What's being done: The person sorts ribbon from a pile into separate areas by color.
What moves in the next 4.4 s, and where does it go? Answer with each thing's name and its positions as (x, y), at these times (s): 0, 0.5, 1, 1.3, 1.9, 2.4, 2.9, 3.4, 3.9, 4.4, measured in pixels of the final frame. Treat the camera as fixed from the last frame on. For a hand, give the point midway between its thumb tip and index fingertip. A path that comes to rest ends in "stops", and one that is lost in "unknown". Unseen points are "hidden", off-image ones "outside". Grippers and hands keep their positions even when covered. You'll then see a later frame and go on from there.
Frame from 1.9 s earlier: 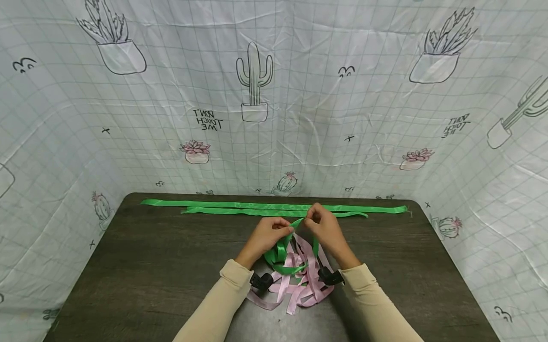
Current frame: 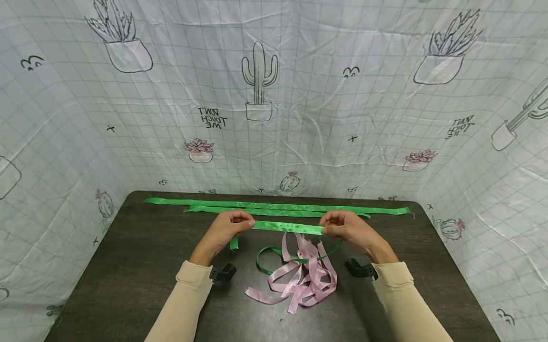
green satin ribbon: (289, 228) (286, 225) (283, 224) (282, 223) (279, 225) (278, 225) (279, 223) (281, 219) stops
left hand: (264, 222) (240, 220) (219, 217) (207, 217) (187, 216) (173, 216) (170, 214) (182, 210) (192, 204) (196, 203)
right hand: (330, 229) (347, 224) (363, 221) (372, 221) (385, 222) (396, 219) (404, 216) (400, 213) (390, 215) (389, 211)

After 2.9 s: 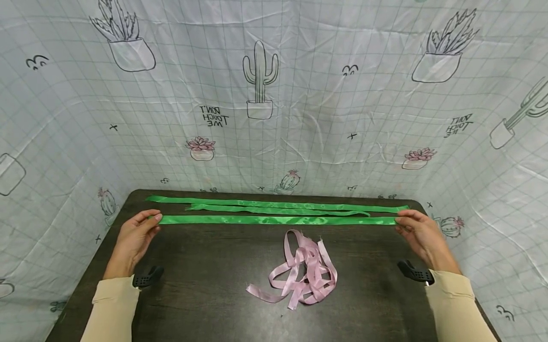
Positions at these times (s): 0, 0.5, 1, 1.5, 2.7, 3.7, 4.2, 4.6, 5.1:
left hand: (172, 212) (183, 208) (194, 203) (197, 201) (187, 206) (228, 223) (245, 226) (252, 229) (262, 229)
right hand: (403, 213) (399, 211) (390, 213) (388, 209) (402, 214) (377, 220) (360, 222) (355, 224) (340, 226)

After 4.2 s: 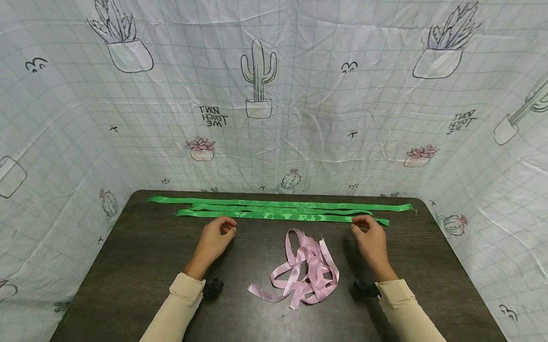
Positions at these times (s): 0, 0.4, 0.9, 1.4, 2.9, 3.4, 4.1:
short pink satin ribbon: (299, 261) (299, 261) (299, 261) (299, 261) (297, 253) (298, 251) (300, 233)
left hand: (246, 226) (252, 228) (263, 228) (280, 231) (294, 235) (296, 235) (290, 231)
right hand: (362, 221) (356, 223) (341, 225) (322, 228) (311, 234) (313, 233) (317, 225)

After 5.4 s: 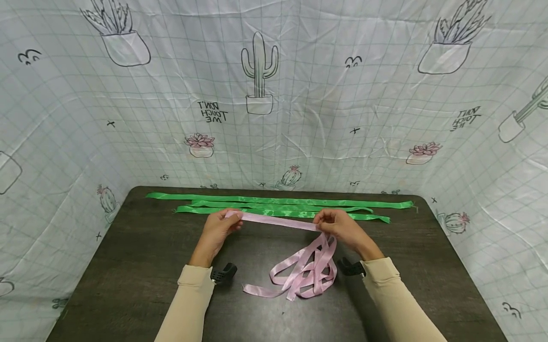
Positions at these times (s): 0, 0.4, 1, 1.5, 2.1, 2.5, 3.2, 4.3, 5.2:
short pink satin ribbon: (291, 223) (287, 222) (281, 217) (275, 217) (270, 219) (268, 220) (268, 222) (273, 221) (276, 220)
left hand: (252, 213) (241, 212) (232, 209) (215, 211) (196, 215) (188, 217) (179, 221) (202, 212) (207, 212)
right hand: (325, 225) (327, 224) (327, 218) (333, 219) (349, 218) (360, 219) (374, 217) (364, 218) (366, 219)

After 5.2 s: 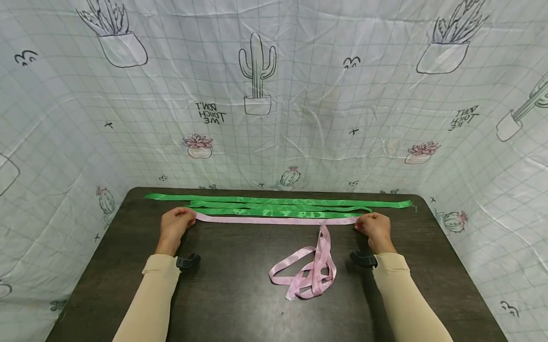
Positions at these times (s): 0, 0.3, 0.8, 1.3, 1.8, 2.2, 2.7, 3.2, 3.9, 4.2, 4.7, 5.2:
long pink satin ribbon: (303, 272) (303, 272) (303, 272) (303, 272) (303, 272) (303, 272) (303, 272) (303, 272) (289, 274) (287, 272) (285, 265) (284, 241)
left hand: (205, 212) (205, 211) (191, 213) (199, 215) (227, 224) (259, 234) (281, 251) (284, 259) (280, 261) (282, 256) (290, 251) (284, 244)
right hand: (365, 219) (366, 219) (377, 222) (376, 227) (364, 230) (345, 228) (317, 239) (302, 252) (298, 257) (300, 252) (298, 243) (300, 237)

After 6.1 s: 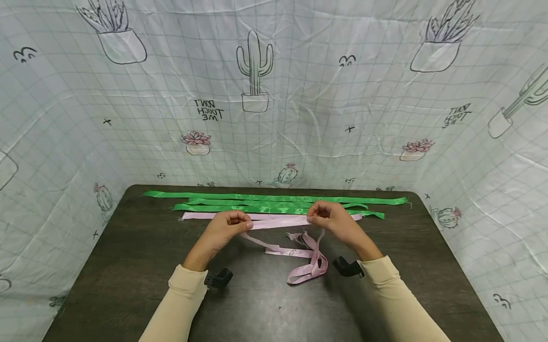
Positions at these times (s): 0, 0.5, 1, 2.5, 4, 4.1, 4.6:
long pink satin ribbon: (282, 223) (280, 222) (274, 219) (272, 224) (265, 226) stops
left hand: (262, 224) (248, 222) (228, 218) (181, 220) (142, 216) (141, 216) (135, 216)
right hand: (316, 219) (329, 219) (339, 218) (376, 218) (398, 220) stops

